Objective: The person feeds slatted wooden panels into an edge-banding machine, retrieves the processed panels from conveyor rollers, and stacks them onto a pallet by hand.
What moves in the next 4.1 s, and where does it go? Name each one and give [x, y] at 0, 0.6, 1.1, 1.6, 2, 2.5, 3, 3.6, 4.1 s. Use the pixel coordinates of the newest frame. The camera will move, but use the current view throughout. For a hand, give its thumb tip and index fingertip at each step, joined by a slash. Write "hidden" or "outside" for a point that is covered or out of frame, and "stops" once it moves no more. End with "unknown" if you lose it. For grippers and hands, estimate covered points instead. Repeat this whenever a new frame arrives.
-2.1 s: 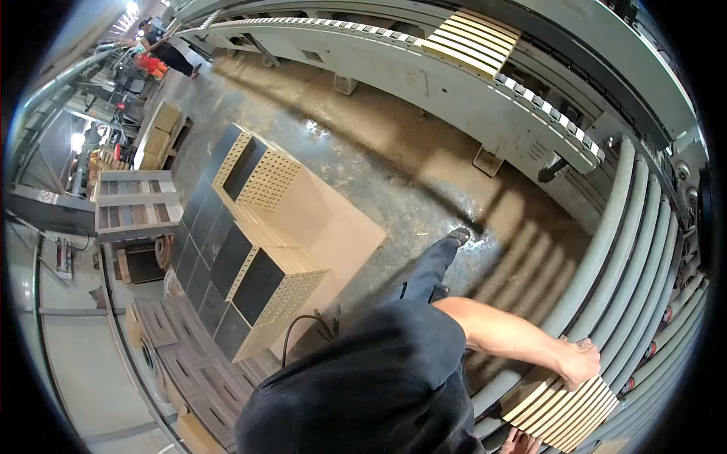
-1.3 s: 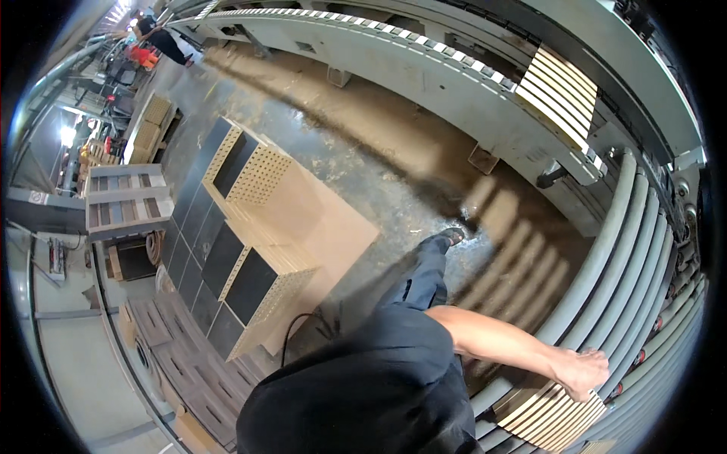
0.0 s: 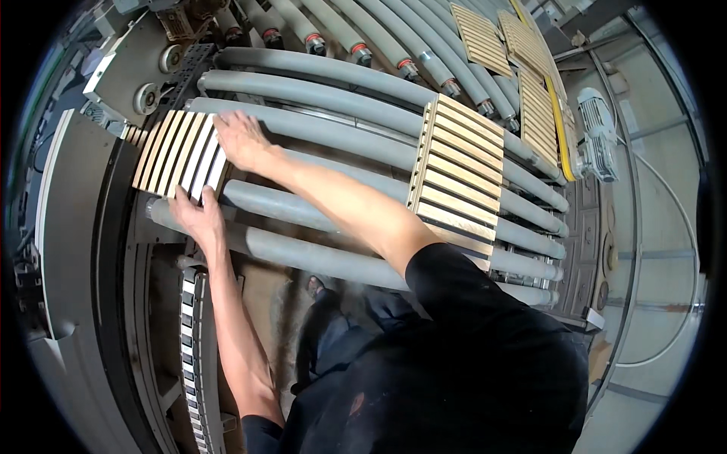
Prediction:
stack of slatted wooden panels: [458, 179] [458, 179] [458, 179] [458, 179] [458, 179] [458, 179] [458, 179] [429, 113] [439, 131]
slatted wooden panel with black back: [179, 153] [212, 129] [239, 190] [227, 220] [339, 186] [431, 204] [455, 193] [451, 193] [463, 208]
left hand: [207, 187]/[180, 184] [209, 181]/[199, 176] [221, 271]/[216, 243] [238, 347]/[207, 308] [365, 350]/[351, 313] [415, 259]/[393, 219] [432, 228]/[416, 194] [436, 276]/[410, 266] [461, 260]/[422, 249]
right hand: [221, 136]/[218, 117] [255, 160]/[265, 140] [295, 258]/[301, 231] [280, 290]/[299, 216] [370, 285]/[372, 239] [491, 237]/[483, 217] [494, 217]/[493, 216] [487, 121]/[478, 111] [497, 136]/[473, 124]

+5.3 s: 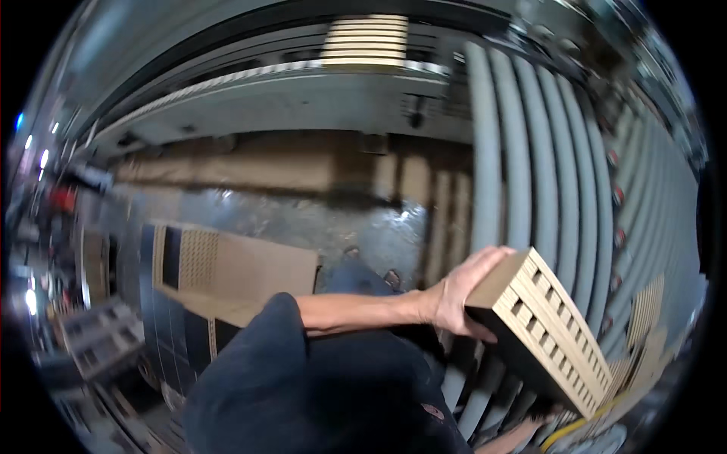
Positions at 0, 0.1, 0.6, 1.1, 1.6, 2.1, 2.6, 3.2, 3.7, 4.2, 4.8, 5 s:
stack of slatted wooden panels: [557, 329] [562, 312] [350, 184] hidden hidden hidden hidden hidden hidden hidden hidden hidden
slatted wooden panel with black back: [525, 346] [518, 345] [281, 273] [184, 258] [169, 250] [175, 255] [170, 264] stops
left hand: [503, 349]/[525, 254] [477, 349]/[487, 240] [241, 305]/[226, 264] [176, 289]/[182, 287] [165, 274]/[174, 278] [172, 285]/[176, 297] [175, 264]/[185, 268] [173, 265]/[181, 266] [177, 268]/[183, 273] [175, 265]/[186, 274] [201, 266]/[210, 268] [230, 269]/[239, 271]
right hand: [583, 381]/[598, 364] [590, 375]/[606, 354] [420, 203]/[439, 168] [197, 207]/[218, 201] [172, 218]/[186, 217] [172, 226]/[186, 223] [167, 233]/[184, 229] [165, 238]/[176, 232] [168, 238]/[175, 232] [143, 266]/[149, 255] [158, 228]/[160, 225] [215, 205]/[221, 200]

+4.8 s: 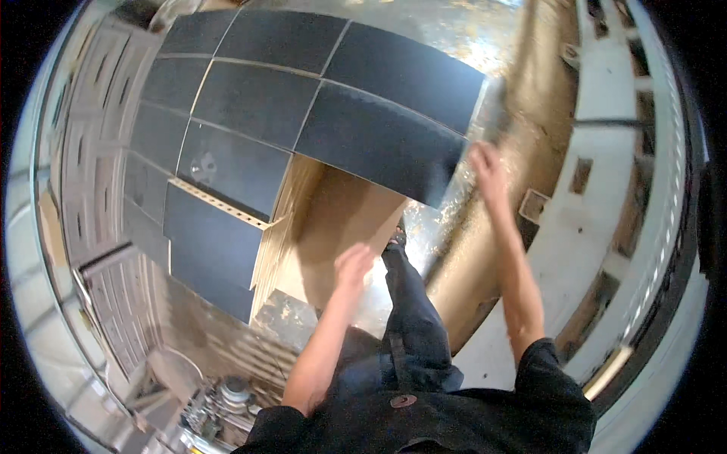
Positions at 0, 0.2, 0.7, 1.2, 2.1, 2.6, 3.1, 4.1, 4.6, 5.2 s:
slatted wooden panel with black back: [608, 372] [608, 372] [608, 372] [608, 372] [608, 372] [608, 372] [608, 372] [608, 372] [608, 372] outside
left hand: [363, 249]/[360, 244] [349, 301]/[346, 293] [350, 362]/[354, 350] [394, 452]/[399, 443] outside outside outside outside outside outside
right hand: [467, 156]/[471, 146] [441, 306]/[447, 298] outside/[394, 453] outside outside outside outside outside outside outside

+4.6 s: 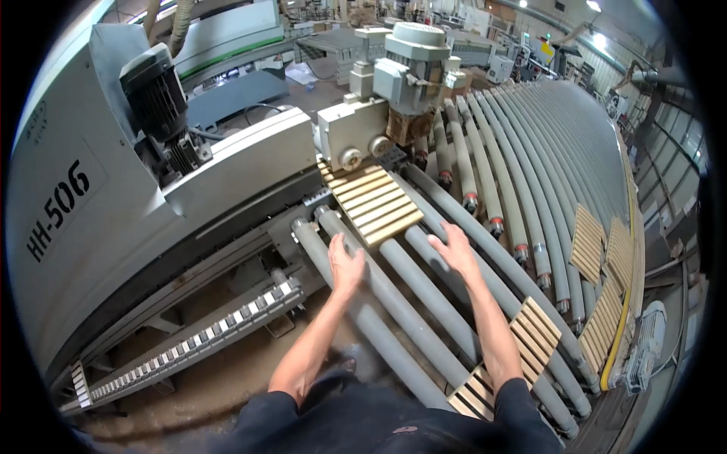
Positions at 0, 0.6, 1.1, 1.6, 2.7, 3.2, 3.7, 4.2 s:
slatted wooden panel with black back: [525, 346] [525, 346] [525, 346] [525, 346] [525, 346] [514, 350] [503, 353] [491, 357]
slatted wooden panel with black back: [373, 204] [385, 200] [450, 219] [532, 309] [516, 366] [510, 364] stops
left hand: [361, 249]/[342, 233] [373, 231]/[372, 233] [384, 316]/[388, 302] [410, 371]/[436, 323] [474, 383]/[465, 374] [447, 398]/[462, 357] [437, 403]/[458, 379] [443, 405]/[451, 389]
right hand: [432, 239]/[445, 223] [412, 245]/[424, 238] [480, 257]/[466, 242] [503, 283]/[482, 273] [521, 383]/[535, 376] [501, 418]/[530, 402] [470, 439]/[514, 411] [514, 432]/[541, 404]

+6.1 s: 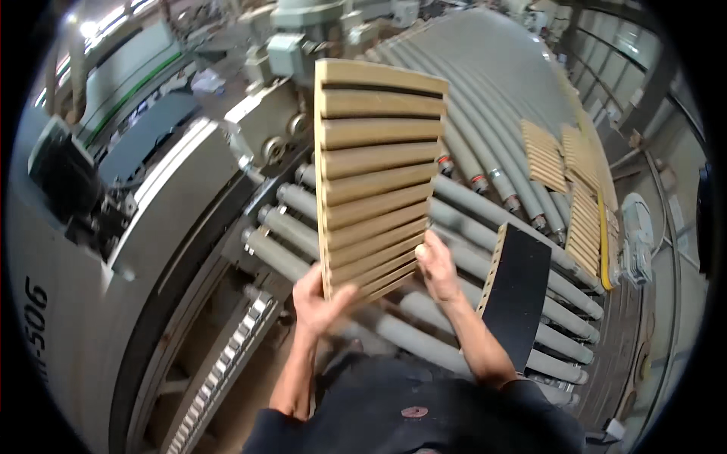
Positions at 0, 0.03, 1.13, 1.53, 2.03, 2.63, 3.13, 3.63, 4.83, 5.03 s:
slatted wooden panel with black back: [378, 182] [390, 178] [507, 301] [516, 302] [508, 299] [508, 297] [514, 295] [511, 297] [512, 299] [518, 293]
slatted wooden panel with black back: hidden hidden hidden hidden hidden [348, 441] [348, 441] [348, 441] [348, 441] [238, 277]
left hand: [352, 285]/[344, 260] [356, 293]/[347, 267] [482, 326]/[469, 308] [496, 324]/[483, 307] [462, 364]/[476, 317] [456, 362]/[466, 331] [480, 344]/[470, 300] [486, 349]/[478, 306] [363, 308]/[344, 284] [270, 291]/[240, 280]
right hand: [413, 252]/[408, 235] [415, 247]/[410, 227] [521, 321]/[526, 314] [527, 325]/[532, 324] [495, 378]/[532, 345] [502, 378]/[530, 346] [542, 292]/[543, 281] [540, 299]/[545, 286] [519, 316]/[524, 282] [409, 259]/[407, 227]

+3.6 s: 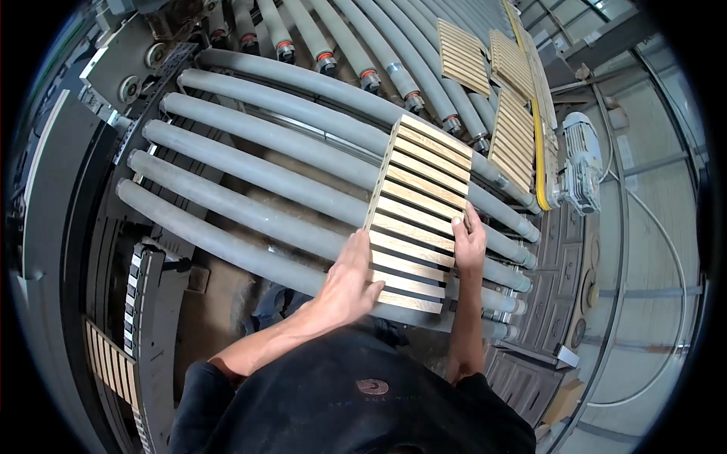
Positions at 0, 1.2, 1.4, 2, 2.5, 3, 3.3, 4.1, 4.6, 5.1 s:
slatted wooden panel with black back: [111, 363] [111, 363] [97, 230] [127, 148] [159, 121] [158, 129] [186, 32] [321, 194] [419, 215] [420, 217]
left hand: [381, 282]/[364, 228] [220, 243]/[196, 219] [143, 243]/[118, 239] [177, 174]/[153, 169] [176, 170]/[167, 159] [171, 206]/[173, 186] [229, 212]/[195, 184] [257, 225]/[248, 180] [370, 229]/[360, 192] [378, 230]/[365, 195]
right hand: [456, 217]/[464, 201] [413, 244]/[416, 197] [257, 176]/[255, 137] [199, 136]/[203, 110] [215, 159]/[234, 139] [225, 187]/[256, 160] [169, 207]/[190, 150] [371, 186]/[378, 160] [448, 204]/[452, 206] [456, 218]/[467, 212]

